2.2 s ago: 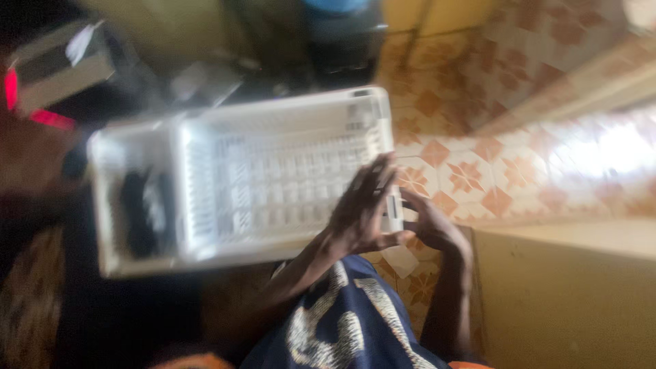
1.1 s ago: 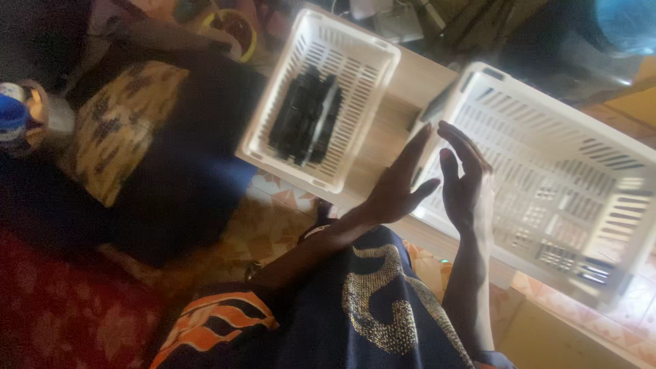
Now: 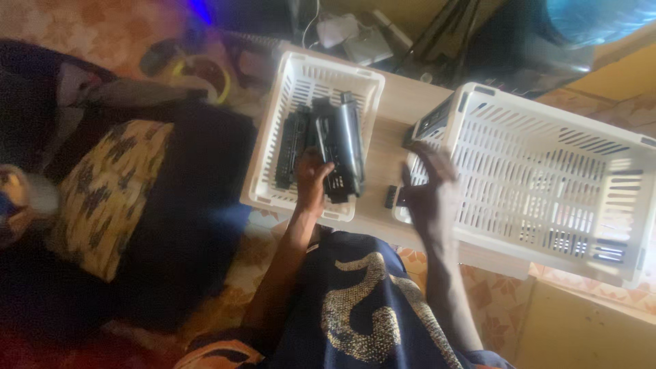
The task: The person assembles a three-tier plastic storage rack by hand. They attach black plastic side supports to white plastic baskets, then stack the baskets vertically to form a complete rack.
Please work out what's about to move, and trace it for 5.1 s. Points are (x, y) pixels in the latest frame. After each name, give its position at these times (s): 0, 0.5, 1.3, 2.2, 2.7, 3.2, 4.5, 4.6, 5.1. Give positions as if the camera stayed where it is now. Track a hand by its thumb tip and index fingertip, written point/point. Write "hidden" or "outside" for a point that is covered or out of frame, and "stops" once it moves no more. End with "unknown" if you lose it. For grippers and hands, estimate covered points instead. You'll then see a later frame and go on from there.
black L-shaped corner support: (338, 147) (350, 160) (464, 153) (491, 6) (469, 6) (444, 27) (462, 76) (462, 72) (499, 71)
left hand: (333, 164)/(328, 150) (339, 159)/(344, 158) (388, 158)/(395, 143) (476, 42)/(463, 35) (453, 42)/(440, 23) (424, 66)/(427, 45) (438, 107)/(440, 85) (436, 107)/(441, 81) (364, 144)/(355, 136)
right hand: (404, 166)/(409, 148) (346, 186)/(379, 142) (494, 172)/(469, 118) (501, 7)/outside (486, 15)/outside (490, 26)/(479, 3) (510, 68)/(475, 58) (496, 70)/(471, 66) (520, 69)/(526, 57)

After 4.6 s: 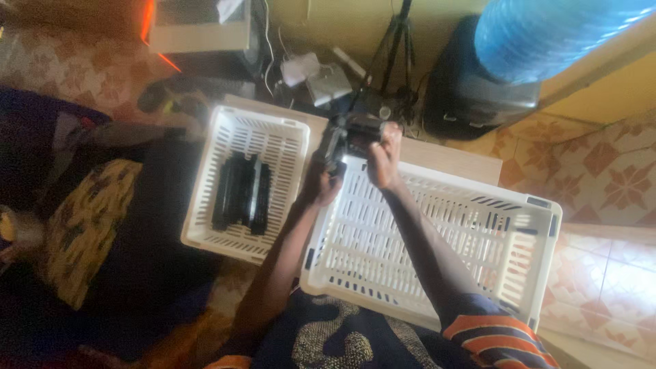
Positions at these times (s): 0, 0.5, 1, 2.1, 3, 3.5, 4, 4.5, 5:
black L-shaped corner support: (348, 141) (384, 139) (368, 160) stops
black L-shaped corner support: (248, 193) (248, 193) (248, 199) (258, 248) (642, 262) (622, 227) (613, 242) (625, 253) (615, 242)
left hand: (341, 169)/(342, 146) (288, 200)/(280, 192) (255, 210)/(248, 203) (232, 236)/(247, 211) (539, 270)/(555, 254) (604, 214)/(612, 198) (625, 221)/(645, 222) outside outside
right hand: (372, 143)/(357, 135) (399, 138)/(410, 125) (259, 244)/(262, 228) (275, 266)/(276, 229) (609, 262)/(653, 265) (592, 232)/(594, 230) (571, 238)/(584, 232) (551, 233)/(568, 231) (547, 233)/(559, 225)

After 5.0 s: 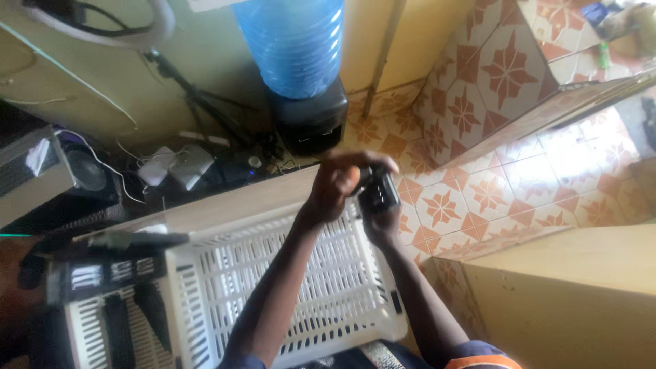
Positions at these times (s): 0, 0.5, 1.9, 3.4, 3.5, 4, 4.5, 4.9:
black L-shaped corner support: (373, 187) (379, 165) (373, 187) stops
flat black slotted support: (152, 311) (152, 311) (178, 313) (448, 308) (458, 299) (457, 291) (450, 297) (430, 321)
left hand: (352, 171)/(388, 169) (345, 176)/(342, 160) (184, 318)/(177, 312) (350, 337)/(354, 322) (360, 325)/(372, 310) (401, 329)/(405, 295) (408, 328)/(409, 291) (411, 329)/(410, 292)
right hand: (362, 197)/(367, 185) (373, 189)/(388, 168) (177, 362)/(172, 336) (461, 314)/(446, 313) (468, 307)/(452, 305) (454, 303)/(454, 294) (455, 317)/(438, 300) (432, 330)/(412, 311)

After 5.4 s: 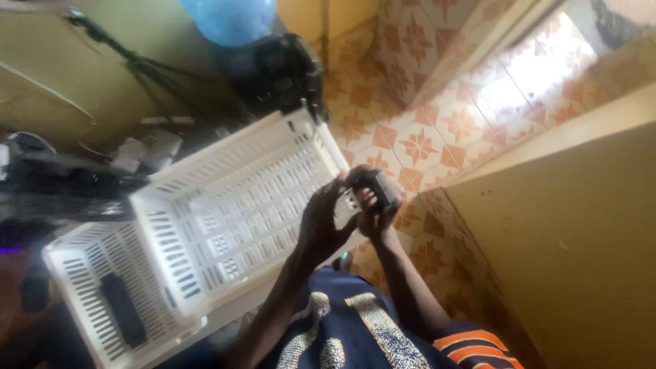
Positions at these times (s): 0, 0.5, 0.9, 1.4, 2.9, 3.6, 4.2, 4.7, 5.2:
flat black slotted support: (373, 191) (361, 180) stops
flat black slotted support: (123, 310) (123, 310) (123, 310) (109, 337) outside (51, 352) (73, 350) outside outside
left hand: (359, 217)/(341, 178) (232, 284)/(222, 273) (150, 326)/(156, 323) (144, 330)/(117, 333) (42, 338)/(63, 325) (112, 320)/(127, 308) (136, 305)/(148, 300) (159, 335)/(128, 340) (168, 336)/(173, 336)
right hand: (367, 190)/(359, 188) (316, 235)/(350, 225) (159, 314)/(151, 298) (137, 323)/(125, 309) (165, 349)/(159, 313) (173, 338)/(166, 299) (178, 332)/(168, 297) (173, 355)/(168, 319) (175, 351)/(167, 318)

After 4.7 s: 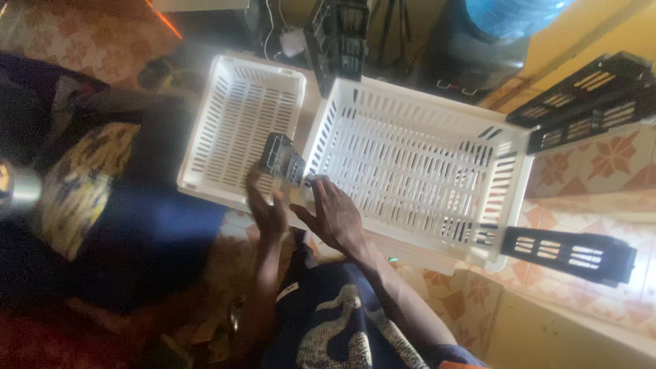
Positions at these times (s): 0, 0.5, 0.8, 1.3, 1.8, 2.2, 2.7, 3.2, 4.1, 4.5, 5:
white slotted plastic basket: (244, 131) (245, 133) (248, 137) (235, 221) (323, 273) (359, 300) (396, 291) (467, 213) (459, 106) (464, 106) (457, 107)
left hand: (280, 184)/(256, 165) (249, 186)/(246, 189) (241, 198)/(240, 192) (222, 253)/(222, 248) (249, 280)/(250, 261) (266, 312)/(269, 284) (265, 283)/(271, 250) (183, 269)/(210, 151) (239, 127)/(274, 35) (266, 137)/(288, 63) (250, 53)/(298, 41)
right hand: (294, 209)/(310, 182) (298, 208)/(313, 182) (305, 206)/(322, 179) (272, 289)/(295, 256) (383, 333)/(392, 319) (411, 358)/(416, 346) outside outside (630, 252)/outside (624, 233)/outside (447, 185)/(462, 170)

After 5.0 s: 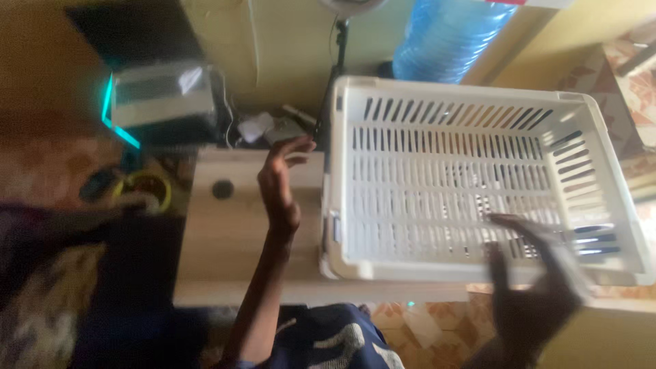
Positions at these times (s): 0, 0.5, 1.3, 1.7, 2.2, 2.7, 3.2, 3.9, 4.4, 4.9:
white slotted plastic basket: (477, 179) (422, 176) (430, 193) (434, 198) (448, 190) (448, 190) (448, 190) (444, 187) (426, 189) (412, 196)
black L-shaped corner support: hidden hidden hidden hidden hidden hidden hidden (551, 142) (526, 132) (522, 134)
left hand: (277, 168)/(307, 145) (328, 93)/(356, 95) (342, 109)/(374, 114) (336, 100)/(364, 107) (330, 118)/(344, 100) (360, 295)/(387, 273) (638, 307)/outside (628, 288)/(621, 207) (581, 254)/(590, 221) (572, 252)/(566, 225)
right hand: (493, 243)/(502, 228) (315, 205)/(339, 154) (313, 205)/(328, 165) (315, 253)/(332, 233) (366, 272)/(384, 262) (599, 309)/(601, 306) (637, 271)/(651, 262) (554, 158)/(574, 102) (537, 159)/(529, 105) (547, 156)/(505, 101)

